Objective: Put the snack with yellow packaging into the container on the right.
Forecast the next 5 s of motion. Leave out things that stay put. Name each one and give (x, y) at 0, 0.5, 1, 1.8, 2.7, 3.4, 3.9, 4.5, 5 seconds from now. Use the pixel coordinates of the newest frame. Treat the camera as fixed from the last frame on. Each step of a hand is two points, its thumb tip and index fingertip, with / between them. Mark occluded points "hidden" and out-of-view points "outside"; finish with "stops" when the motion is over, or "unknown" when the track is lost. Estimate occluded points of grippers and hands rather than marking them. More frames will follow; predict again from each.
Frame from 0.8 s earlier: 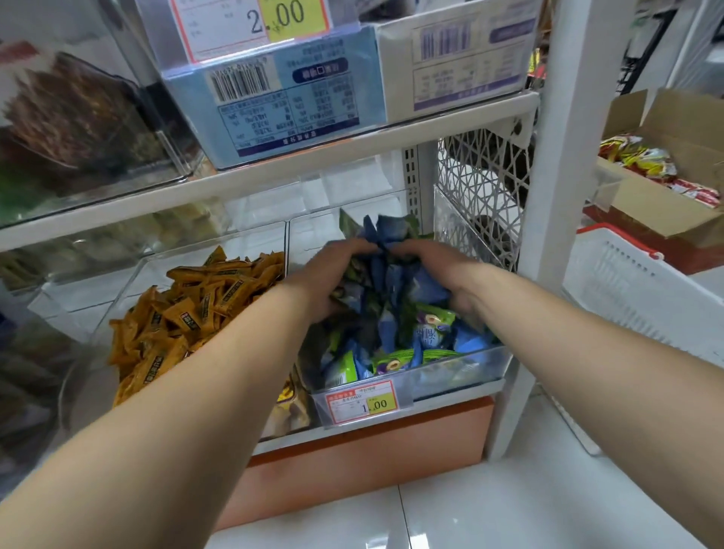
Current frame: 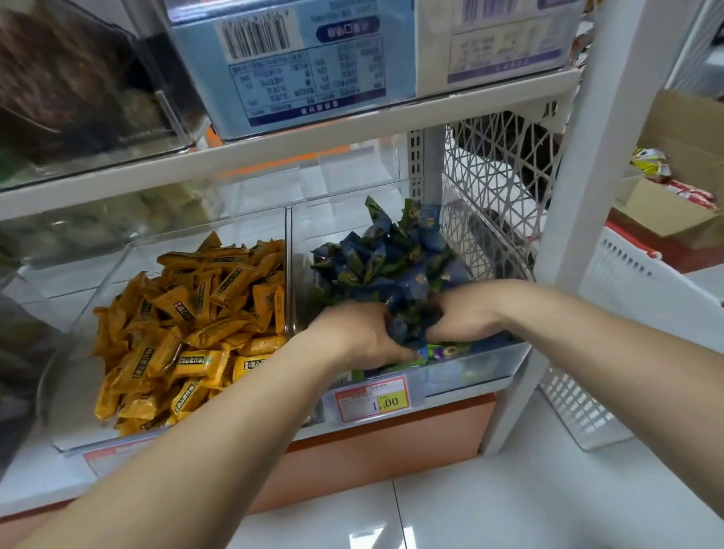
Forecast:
pile of blue and green snack packets: (390, 283) (394, 282) (406, 296) (394, 270) (394, 270) (394, 270) (394, 270) (394, 270) (381, 284)
pile of yellow snack packets: (195, 328) (195, 328) (195, 328) (136, 346) (170, 344) (156, 341) (114, 345) (113, 348) (158, 336)
left hand: (422, 354)/(394, 322) (421, 340)/(394, 291) (390, 258)/(385, 228) (203, 335)/(199, 295) (167, 325)/(163, 290) (188, 302)/(178, 277) (193, 342)/(187, 296) (202, 358)/(179, 292) (270, 322)/(257, 275)
right hand: (419, 338)/(422, 331) (414, 325)/(401, 310) (419, 236)/(401, 232) (202, 344)/(203, 274) (172, 271)/(182, 251) (190, 344)/(195, 283) (171, 384)/(192, 325) (192, 337)/(198, 304) (343, 287)/(354, 246)

